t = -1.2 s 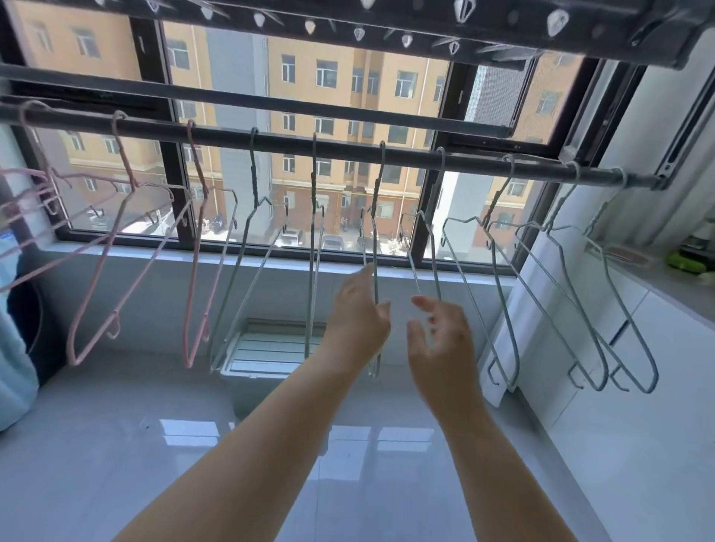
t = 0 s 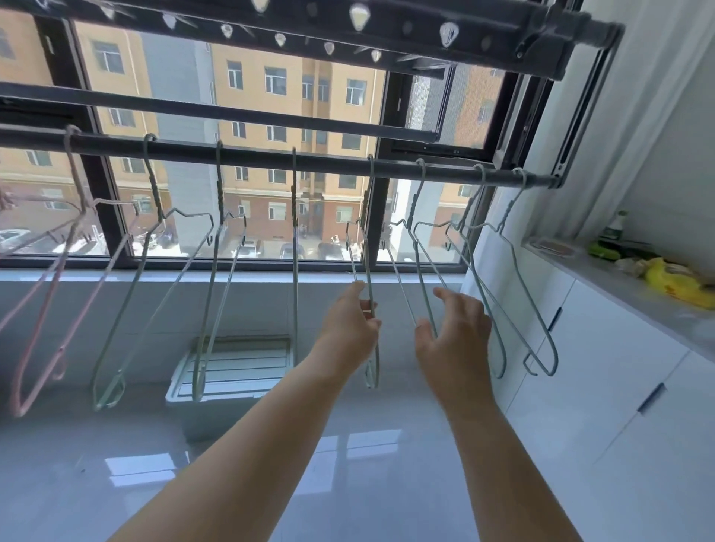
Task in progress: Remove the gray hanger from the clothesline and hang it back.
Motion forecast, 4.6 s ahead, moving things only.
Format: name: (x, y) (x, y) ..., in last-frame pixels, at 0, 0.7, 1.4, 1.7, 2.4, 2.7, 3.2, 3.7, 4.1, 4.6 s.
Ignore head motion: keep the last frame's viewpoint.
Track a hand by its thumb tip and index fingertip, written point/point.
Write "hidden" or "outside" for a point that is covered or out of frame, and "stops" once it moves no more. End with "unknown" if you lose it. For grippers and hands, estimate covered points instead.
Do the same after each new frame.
gray wire hanger: (364, 268) (376, 264) (361, 263) (363, 265) (376, 271) (377, 272) (378, 275) (370, 281) stops
gray wire hanger: (416, 268) (437, 272) (451, 276) (451, 276) (451, 276) (438, 272) (429, 282) stops
gray wire hanger: (466, 274) (466, 274) (466, 274) (478, 271) (481, 263) (475, 282) stops
gray wire hanger: (295, 268) (295, 268) (295, 268) (295, 268) (295, 268) (295, 268) (295, 268) (295, 268) (297, 271) (316, 275)
left hand: (375, 315)/(365, 279) (387, 330)/(384, 285) (383, 355)/(376, 291) (381, 357)/(373, 291) (386, 362)/(376, 304) (382, 363)/(382, 316) (383, 365)/(396, 313) (287, 333)/(275, 301) (291, 367)/(291, 315) (253, 320)/(242, 281)
right hand: (422, 317)/(435, 287) (457, 318)/(452, 300) (474, 317)/(495, 299) (501, 312)/(493, 295) (486, 299)/(498, 282) (452, 321)/(457, 298) (394, 312)/(392, 286) (286, 310)/(290, 287) (283, 324)/(273, 312) (308, 316)/(308, 295)

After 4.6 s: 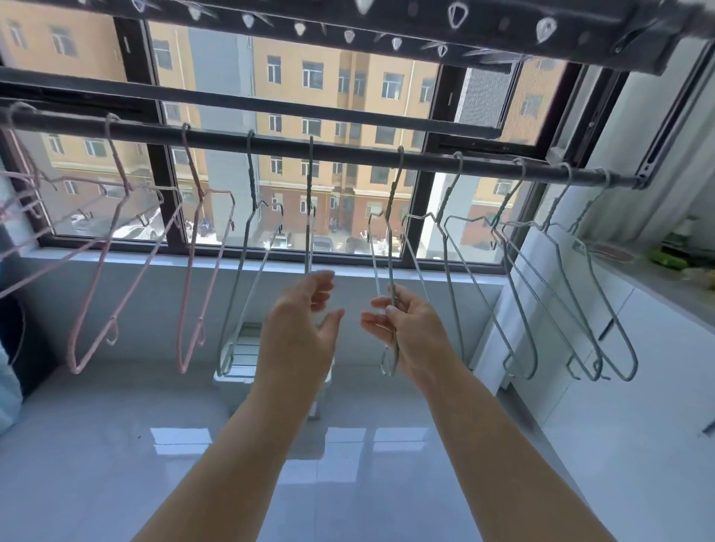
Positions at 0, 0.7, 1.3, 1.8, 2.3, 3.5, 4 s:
gray wire hanger: (309, 246) (300, 248) (321, 248) (303, 264) stops
gray wire hanger: (248, 263) (248, 263) (248, 263) (247, 255) (258, 253) (156, 258) (156, 258)
pink wire hanger: (202, 257) (202, 257) (202, 257) (202, 257) (202, 257) (182, 248) (199, 258)
left hand: (343, 308)/(333, 270) (321, 347)/(328, 343) (319, 359)/(321, 329) (223, 358)/(238, 355) (229, 363)/(238, 348) (94, 389)/(110, 327) (3, 408)/(16, 348)
right hand: (384, 308)/(380, 288) (306, 289)/(307, 266) (318, 282)/(335, 263) (234, 297)/(217, 287) (246, 297)/(245, 276) (151, 296)/(118, 283) (146, 309)/(174, 273)

